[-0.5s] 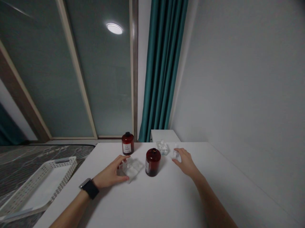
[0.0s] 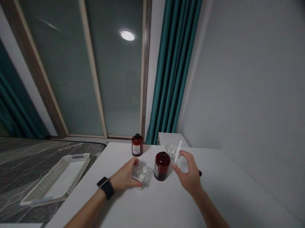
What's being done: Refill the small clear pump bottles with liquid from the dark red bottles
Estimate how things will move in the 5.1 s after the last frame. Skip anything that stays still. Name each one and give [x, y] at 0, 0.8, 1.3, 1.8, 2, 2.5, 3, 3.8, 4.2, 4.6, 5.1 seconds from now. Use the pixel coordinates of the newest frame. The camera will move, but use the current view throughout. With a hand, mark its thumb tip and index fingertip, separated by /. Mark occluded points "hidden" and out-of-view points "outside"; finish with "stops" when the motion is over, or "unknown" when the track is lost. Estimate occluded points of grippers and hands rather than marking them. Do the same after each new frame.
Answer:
clear square pump bottle: [142, 173] [143, 173] [147, 183] [151, 188] stops
white pump head with tube: [177, 154] [156, 178] [155, 180] [154, 176] [154, 176] [154, 177] stops
left hand: [140, 185]/[139, 166] [142, 184]/[142, 165] [147, 198]/[147, 174] unknown
right hand: [175, 162]/[179, 152] [163, 178]/[153, 174] [155, 179]/[149, 177] [153, 185]/[152, 170] [153, 186]/[152, 169] [154, 187]/[153, 167] [153, 189]/[157, 162] [155, 189]/[159, 162] [155, 189]/[157, 163] stops

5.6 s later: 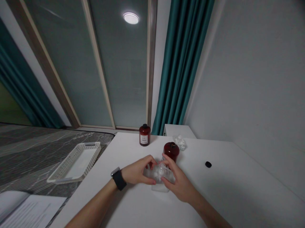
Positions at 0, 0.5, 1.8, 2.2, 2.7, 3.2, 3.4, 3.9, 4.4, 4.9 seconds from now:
clear square pump bottle: [160, 177] [160, 178] [159, 177] [151, 166] [146, 156] [144, 154] stops
white pump head with tube: [161, 168] [162, 168] [161, 168] [150, 157] [146, 148] [143, 146] stops
left hand: [155, 184]/[155, 169] [156, 185]/[156, 169] [156, 188]/[155, 168] [145, 170]/[146, 158] [139, 155]/[140, 142] [156, 169]/[160, 167] [160, 175]/[168, 167] [162, 175]/[168, 170] [163, 176]/[167, 175] [161, 175]/[166, 175]
right hand: [163, 178]/[162, 155] [162, 175]/[161, 156] [161, 174]/[163, 154] [164, 173]/[164, 155] [165, 175]/[157, 165] [177, 167]/[171, 162] [183, 166]/[177, 161] [214, 166]/[211, 158] [210, 166]/[207, 160] [202, 165]/[203, 162]

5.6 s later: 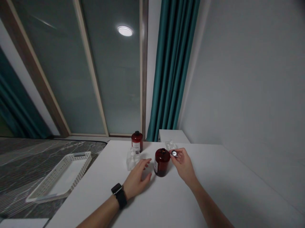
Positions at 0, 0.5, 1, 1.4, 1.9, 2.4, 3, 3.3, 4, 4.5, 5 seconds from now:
dark red labeled bottle: [162, 162] [161, 162] [158, 173] [160, 176] [160, 177] [160, 176] [160, 176] [160, 176] [160, 179] stops
black bottle cap: [174, 153] [173, 155] [168, 160] [163, 163] [162, 164] stops
left hand: [149, 174]/[152, 161] [158, 165]/[159, 149] [157, 177]/[157, 160] [159, 181]/[157, 163] [160, 181]/[157, 164] [161, 181]/[157, 164] [160, 181]/[156, 164] [160, 181]/[157, 165] [164, 167]/[164, 163] [163, 168]/[162, 163] [164, 169]/[160, 163]
right hand: [170, 154]/[174, 152] [170, 158]/[171, 152] [166, 161]/[168, 156] [164, 165]/[159, 157] [163, 168]/[162, 165] [163, 169]/[164, 162] [164, 169]/[162, 160] [166, 168]/[165, 159] [166, 169]/[160, 161] stops

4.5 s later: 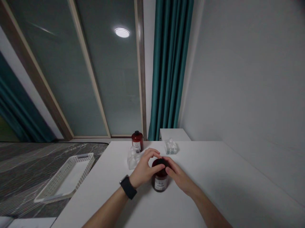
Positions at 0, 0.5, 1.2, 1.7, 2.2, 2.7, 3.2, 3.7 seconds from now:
dark red labeled bottle: [160, 176] [161, 175] [161, 176] [161, 176] [161, 176] [157, 176] [126, 182] [111, 157]
black bottle cap: [162, 162] [162, 162] [163, 162] [162, 161] [162, 163] [157, 164] [126, 169] [110, 146]
left hand: [163, 165]/[162, 160] [163, 166]/[160, 161] [164, 165]/[161, 162] [165, 163]/[159, 163] [161, 163]/[160, 161] [160, 177]/[158, 161] [129, 181]/[130, 165] [111, 153]/[113, 146]
right hand: [165, 166]/[159, 158] [166, 167]/[159, 159] [166, 168]/[159, 160] [166, 167]/[159, 159] [165, 169]/[160, 160] [165, 169]/[163, 169] [153, 182]/[151, 178] [150, 182]/[148, 180]

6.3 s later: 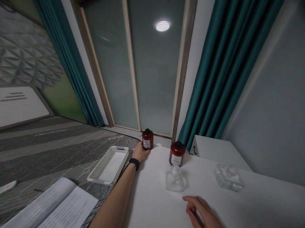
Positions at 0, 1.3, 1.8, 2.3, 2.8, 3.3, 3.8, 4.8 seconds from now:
clear square pump bottle: [175, 179] [155, 162] [152, 160] stops
white pump head with tube: [175, 170] [154, 153] [151, 153] stops
dark red labeled bottle: [177, 155] [177, 155] [177, 155] [177, 155] [177, 155] [176, 154] [190, 175] outside
left hand: [149, 151]/[146, 143] [152, 167]/[151, 153] [152, 162]/[153, 155] [172, 188]/[176, 181] [171, 188]/[176, 183] [171, 188]/[176, 184] [172, 187]/[175, 185] [224, 208]/[229, 200]
right hand: [189, 210]/[182, 202] [191, 210]/[183, 205] [192, 210]/[183, 203] [195, 200]/[190, 192] [185, 163]/[187, 153] [178, 149]/[178, 141] [195, 170]/[192, 160] outside/[226, 193]

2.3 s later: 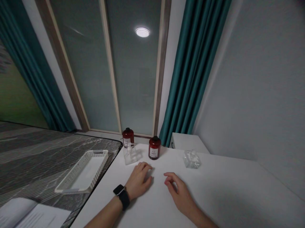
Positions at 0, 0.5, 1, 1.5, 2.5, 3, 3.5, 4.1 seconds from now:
dark red labeled bottle: [154, 148] [154, 148] [154, 149] [165, 163] [185, 196] [183, 202] [179, 202] [179, 203]
left hand: [150, 177]/[154, 170] [150, 177]/[153, 173] [150, 177]/[154, 173] [150, 176]/[153, 174] [182, 176]/[186, 171] [185, 189]/[192, 183] [184, 188]/[188, 183] [186, 190]/[184, 187]
right hand: [167, 181]/[164, 177] [161, 155]/[163, 146] [155, 143]/[156, 137] [168, 158]/[166, 150] [190, 190]/[187, 169] [191, 197]/[185, 175] [186, 202]/[179, 178] [185, 206]/[180, 181]

